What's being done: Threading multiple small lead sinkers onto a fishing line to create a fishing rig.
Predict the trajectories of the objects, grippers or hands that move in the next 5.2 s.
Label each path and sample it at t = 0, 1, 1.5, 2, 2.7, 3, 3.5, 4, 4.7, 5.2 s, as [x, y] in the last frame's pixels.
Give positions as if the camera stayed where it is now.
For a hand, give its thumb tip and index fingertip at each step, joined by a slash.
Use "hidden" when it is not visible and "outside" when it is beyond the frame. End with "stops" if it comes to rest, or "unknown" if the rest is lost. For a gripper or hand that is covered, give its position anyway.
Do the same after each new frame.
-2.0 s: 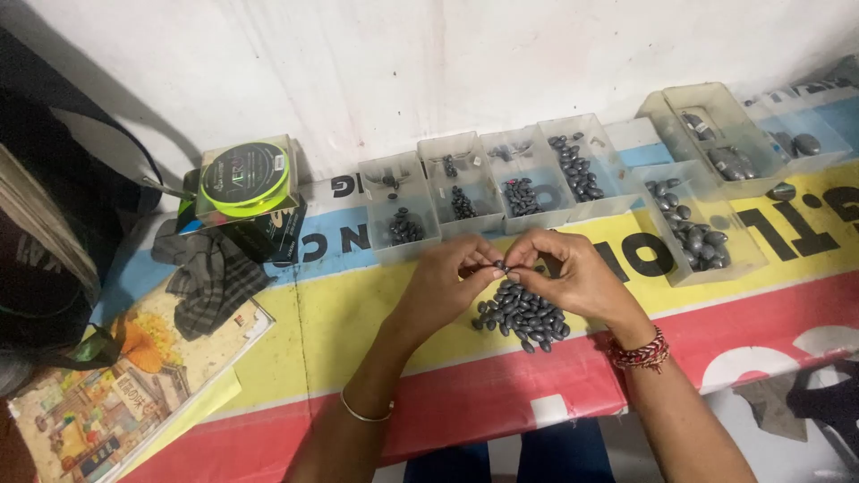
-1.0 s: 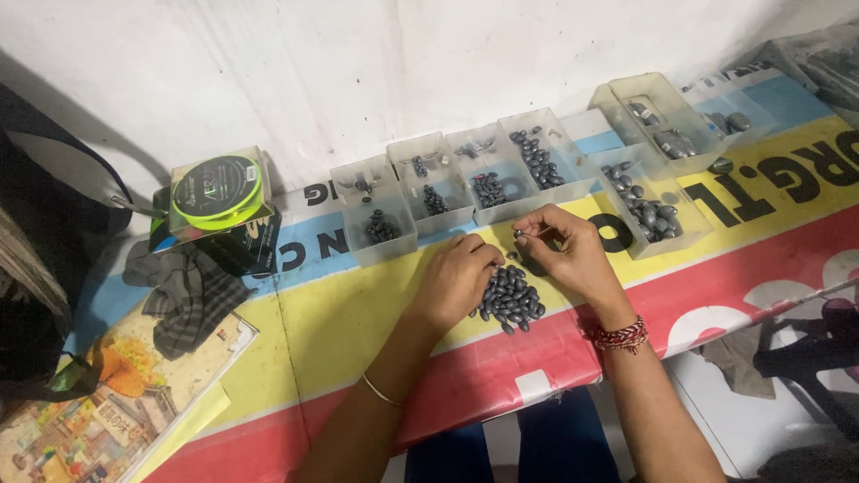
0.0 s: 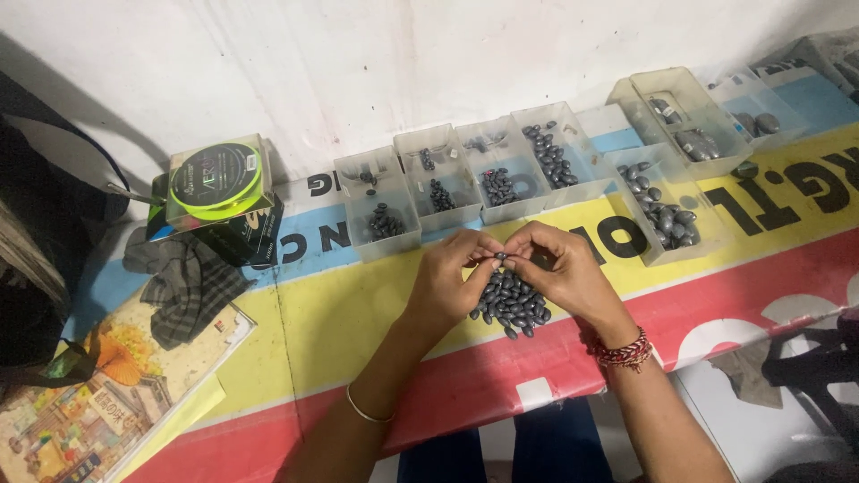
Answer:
small metal pin: [507, 258] [505, 255] [507, 254] [502, 261] [501, 259] [517, 241] [513, 245] [506, 254] [503, 255] [523, 239]
small oval lead sinker: hidden hidden hidden hidden hidden hidden hidden [493, 249] [479, 238] hidden
left hand: [500, 262]/[500, 249] [396, 216]/[395, 209] [465, 291]/[455, 298] [485, 262]/[488, 253] [450, 237]/[452, 230] [391, 221]/[391, 215] [494, 261]/[501, 258] [492, 252]/[492, 241] [481, 247]/[480, 237] [423, 229]/[419, 227]
right hand: [504, 265]/[502, 252] [509, 264]/[506, 251] [513, 262]/[508, 249] [503, 268]/[500, 256] [503, 270]/[501, 258] [519, 254]/[518, 239] [513, 256]/[511, 243] [508, 264]/[505, 252] [506, 264]/[505, 251] [524, 247]/[523, 235]

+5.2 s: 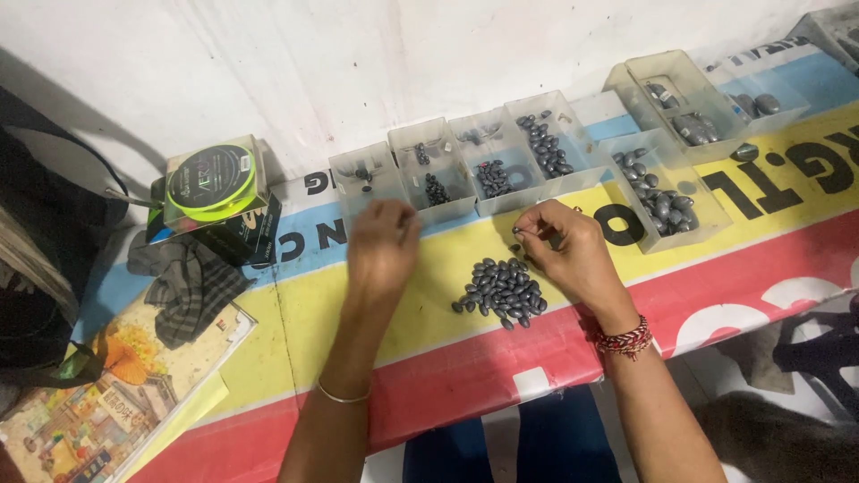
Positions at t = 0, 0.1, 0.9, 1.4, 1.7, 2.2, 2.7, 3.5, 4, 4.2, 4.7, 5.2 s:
small metal pin: [517, 231] [518, 228] [503, 242] [503, 246] [499, 247] [504, 239] [499, 243] [498, 246] [526, 222] [520, 232] [511, 236] [507, 238]
left hand: [418, 224]/[413, 222] [448, 237]/[448, 236] [488, 262]/[486, 254] [490, 248]/[491, 233] [459, 226]/[462, 213] [455, 243]/[461, 233] [481, 257]/[482, 251] [434, 216]/[438, 208] [461, 242]/[463, 235] [496, 255]/[501, 244] [495, 256]/[496, 247] [491, 256]/[492, 252]
right hand: [518, 239]/[516, 227] [522, 237]/[522, 225] [509, 252]/[505, 240] [503, 258]/[499, 246] [501, 255]/[497, 243] [511, 250]/[509, 237] [505, 252]/[501, 242] [504, 252]/[502, 240] [529, 229]/[528, 220] [522, 239]/[519, 229] [518, 246]/[514, 237] [510, 249]/[504, 236]

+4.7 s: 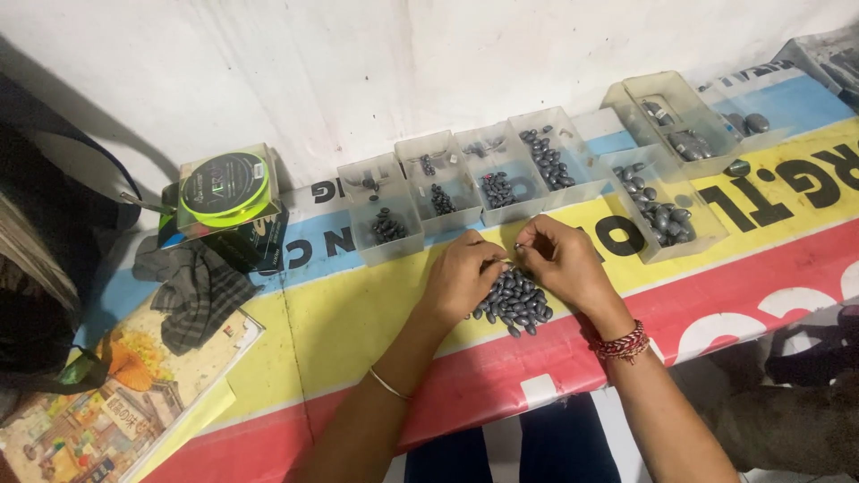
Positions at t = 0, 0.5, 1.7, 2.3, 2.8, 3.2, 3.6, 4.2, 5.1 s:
small metal pin: [518, 246] [514, 247] [514, 245] [510, 253] [505, 260] [503, 260] [515, 246] [518, 245] [509, 251]
left hand: [502, 265]/[502, 257] [497, 265]/[498, 261] [396, 214]/[396, 209] [475, 281]/[483, 279] [491, 268]/[490, 258] [494, 268]/[490, 258] [422, 228]/[421, 220] [503, 265]/[510, 263] [484, 242]/[484, 233]
right hand: [525, 256]/[521, 246] [518, 257]/[511, 246] [517, 257]/[516, 244] [513, 261]/[510, 249] [504, 268]/[502, 256] [504, 268]/[503, 255] [518, 254]/[516, 242] [521, 253]/[520, 241] [513, 259]/[510, 247]

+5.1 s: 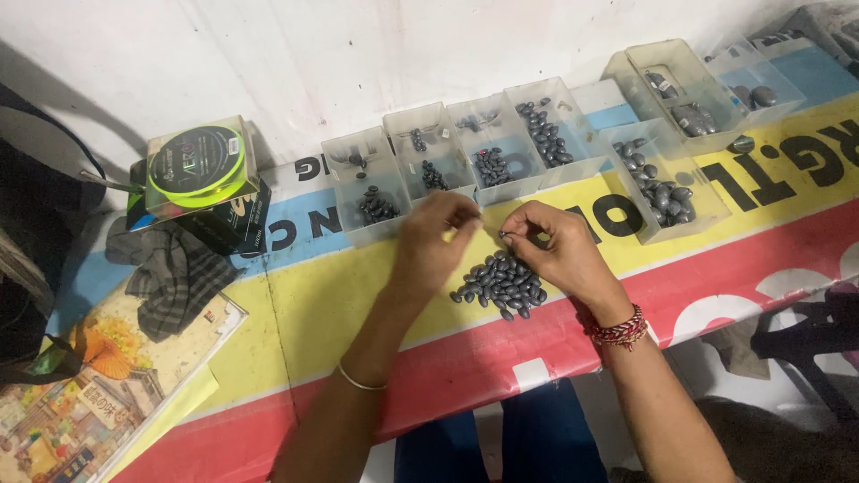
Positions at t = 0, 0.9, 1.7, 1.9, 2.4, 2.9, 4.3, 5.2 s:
left hand: [476, 224]/[476, 215] [466, 273]/[466, 274] [494, 251]/[490, 237] [497, 247]/[493, 234] [399, 201]/[396, 190] [444, 218]/[446, 221] [445, 205]/[445, 198] [482, 255]/[481, 243]

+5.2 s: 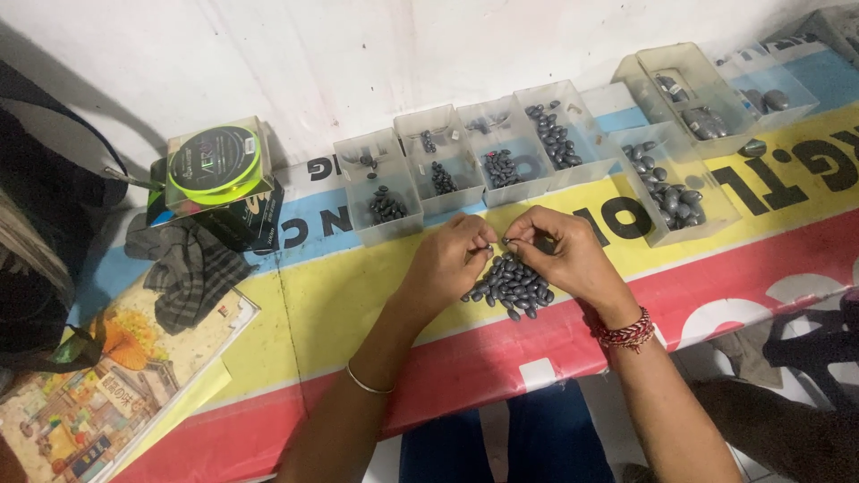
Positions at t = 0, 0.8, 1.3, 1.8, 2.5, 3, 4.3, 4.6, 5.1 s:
left hand: [490, 254]/[490, 242] [497, 249]/[492, 239] [436, 219]/[437, 215] [471, 294]/[459, 290] [494, 247]/[494, 233] [463, 232]/[469, 217] [492, 252]/[493, 241] [494, 253]/[492, 239] [433, 218]/[434, 213]

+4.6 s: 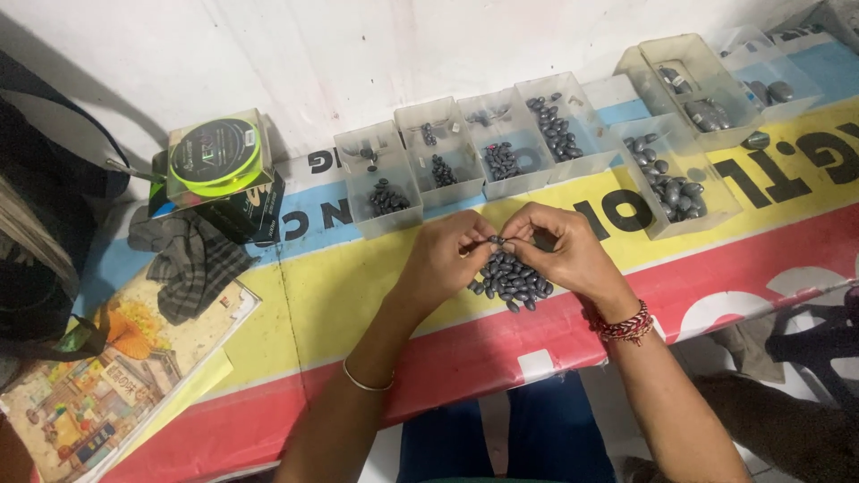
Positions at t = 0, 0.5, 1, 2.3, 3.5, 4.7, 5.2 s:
small metal pin: [505, 240] [510, 230] [509, 235] [506, 233] [506, 230] [517, 223] [511, 233]
left hand: [492, 247]/[491, 233] [432, 212]/[433, 206] [479, 276]/[476, 273] [405, 199]/[404, 181] [495, 233]/[492, 224] [496, 255]/[501, 251] [502, 239]/[499, 229]
right hand: [502, 248]/[499, 238] [512, 236]/[509, 224] [511, 240]/[507, 229] [509, 239]/[504, 230] [507, 239]/[504, 228] [520, 231]/[515, 218] [508, 241]/[504, 224]

